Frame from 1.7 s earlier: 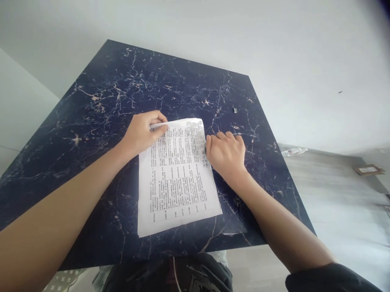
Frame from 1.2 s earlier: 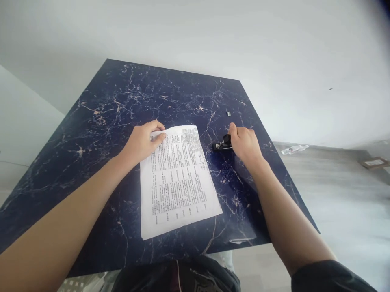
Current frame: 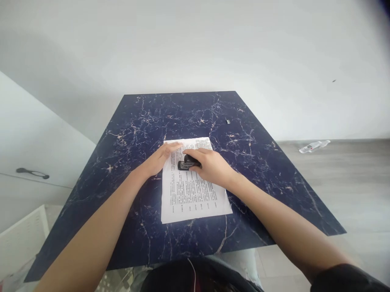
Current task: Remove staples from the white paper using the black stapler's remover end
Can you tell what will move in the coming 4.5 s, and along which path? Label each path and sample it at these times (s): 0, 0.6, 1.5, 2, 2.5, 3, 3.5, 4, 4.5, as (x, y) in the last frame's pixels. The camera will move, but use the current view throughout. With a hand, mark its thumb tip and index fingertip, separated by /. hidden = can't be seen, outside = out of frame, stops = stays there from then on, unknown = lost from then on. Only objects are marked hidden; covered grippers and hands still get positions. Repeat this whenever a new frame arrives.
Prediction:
black stapler with orange button: (191, 163) (191, 167) (193, 149) (191, 150) (191, 152) (190, 153) (194, 151) (191, 157) (182, 169)
left hand: (172, 149)/(186, 146) (153, 132)/(177, 142) (168, 136)/(179, 143) (175, 146)/(181, 144) (179, 150)/(181, 146) (180, 151)/(179, 149) (172, 145)/(180, 145) (180, 155)/(182, 152) (163, 139)/(165, 144)
right hand: (194, 166)/(183, 154) (205, 164)/(198, 162) (204, 154)/(190, 148) (203, 155)/(187, 151) (204, 155)/(187, 152) (203, 158)/(187, 154) (197, 160)/(195, 152) (191, 165)/(190, 158) (187, 176)/(185, 170)

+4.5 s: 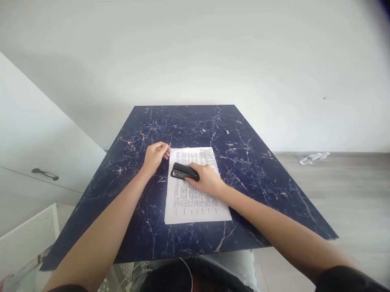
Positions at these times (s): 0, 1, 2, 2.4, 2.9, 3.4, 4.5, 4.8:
white printed paper stack: (196, 187) (250, 183) (160, 188) (149, 189) (163, 187) (192, 187) (189, 188) (189, 188)
black stapler with orange button: (185, 173) (245, 169) (155, 173) (143, 175) (156, 174) (185, 173) (181, 172) (188, 158)
left hand: (169, 145)/(170, 150) (166, 144)/(168, 148) (86, 147)/(86, 150) (86, 146)/(86, 149) (93, 144)/(93, 146) (113, 140)/(115, 143) (153, 134)/(167, 144) (156, 135)/(169, 142)
right hand: (190, 179)/(188, 173) (226, 147)/(226, 133) (135, 148)/(149, 136) (126, 147)/(128, 140) (152, 168)/(141, 162) (180, 166)/(169, 159) (182, 181)/(179, 171) (191, 162)/(182, 154)

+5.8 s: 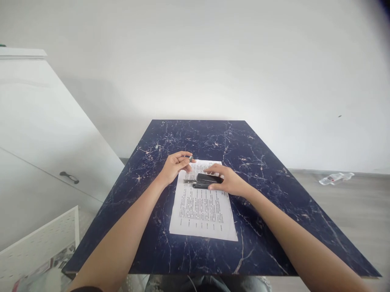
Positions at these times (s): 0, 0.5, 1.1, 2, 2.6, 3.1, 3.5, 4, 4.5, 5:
small silver staple strip: (157, 147) (157, 147) (157, 147) (157, 150) (182, 152) (188, 162) hidden hidden hidden hidden
small silver staple strip: (190, 158) (190, 162) (234, 143) stops
left hand: (190, 160)/(191, 156) (193, 166)/(191, 161) (164, 147)/(168, 153) (151, 150)/(157, 156) (185, 156)/(183, 151) (190, 166)/(189, 160) (192, 184)/(196, 180) (194, 185)/(198, 182) (189, 185)/(196, 179) (202, 179)/(206, 174)
right hand: (208, 184)/(206, 174) (196, 166)/(190, 167) (234, 143)/(237, 142) (164, 148)/(162, 149) (182, 154)/(184, 152) (200, 171)/(195, 156) (208, 186)/(204, 180) (209, 185)/(207, 178) (212, 185)/(208, 176) (214, 185)/(209, 178)

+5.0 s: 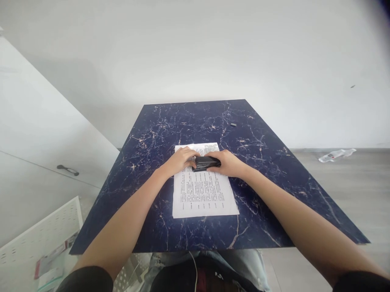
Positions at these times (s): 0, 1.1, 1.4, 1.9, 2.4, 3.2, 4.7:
black stapler with orange button: (207, 163) (232, 146) (233, 149) (230, 153) (231, 152) (227, 154) (225, 156)
left hand: (197, 164)/(201, 159) (185, 150)/(189, 146) (184, 148)/(187, 144) (187, 148)/(190, 146) (189, 150)/(193, 148) stops
right hand: (210, 169)/(204, 162) (228, 147)/(224, 139) (229, 150)/(226, 145) (223, 144)/(226, 153) (225, 142)/(235, 153) (228, 144)/(235, 152) (225, 142)/(225, 154)

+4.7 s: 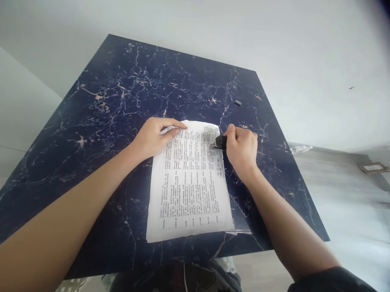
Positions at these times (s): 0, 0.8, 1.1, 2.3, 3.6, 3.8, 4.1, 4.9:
white printed paper stack: (189, 180) (190, 181) (190, 182) (197, 182) (241, 170) (247, 166) (250, 166) (238, 168)
black stapler with orange button: (222, 143) (215, 143) (210, 146) (180, 160) (247, 153) (252, 150) (254, 150) (237, 153)
left hand: (181, 130)/(187, 128) (182, 130)/(187, 128) (182, 130)/(188, 128) (171, 137)/(181, 132) (133, 94)/(134, 92) (134, 95)/(137, 93) (136, 96)/(139, 94) (97, 97)/(98, 80)
right hand: (231, 125)/(226, 141) (223, 128)/(220, 142) (216, 132)/(215, 142) (185, 136)/(186, 152) (267, 150)/(250, 143) (269, 147)/(253, 143) (252, 122)/(245, 107) (218, 119)/(215, 99)

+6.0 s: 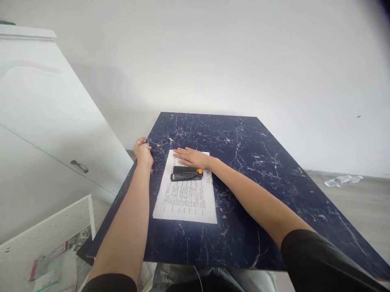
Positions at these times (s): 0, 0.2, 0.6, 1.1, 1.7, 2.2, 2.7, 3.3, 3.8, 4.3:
white printed paper stack: (187, 187) (205, 186) (214, 186) stops
black stapler with orange button: (186, 174) (204, 174) (214, 172) (215, 173) (223, 161) (224, 159) (217, 171) stops
small silver staple strip: hidden hidden hidden hidden hidden hidden (197, 148) (205, 155) (244, 139) (249, 141)
left hand: (150, 145)/(147, 140) (151, 144)/(149, 139) (193, 150)/(196, 147) (189, 139)/(201, 148) (200, 146)/(208, 153) (204, 152)/(206, 152) (198, 148)/(195, 146) (205, 156)/(203, 157) (172, 138)/(175, 142) (161, 140)/(165, 146)
right hand: (181, 162)/(172, 156) (195, 163)/(186, 156) (221, 156)/(215, 156) (225, 172)/(219, 169) (231, 166)/(226, 162) (236, 164)/(227, 157) (221, 175)/(222, 169) (210, 158)/(204, 163) (245, 138)/(246, 139) (238, 129)/(237, 130)

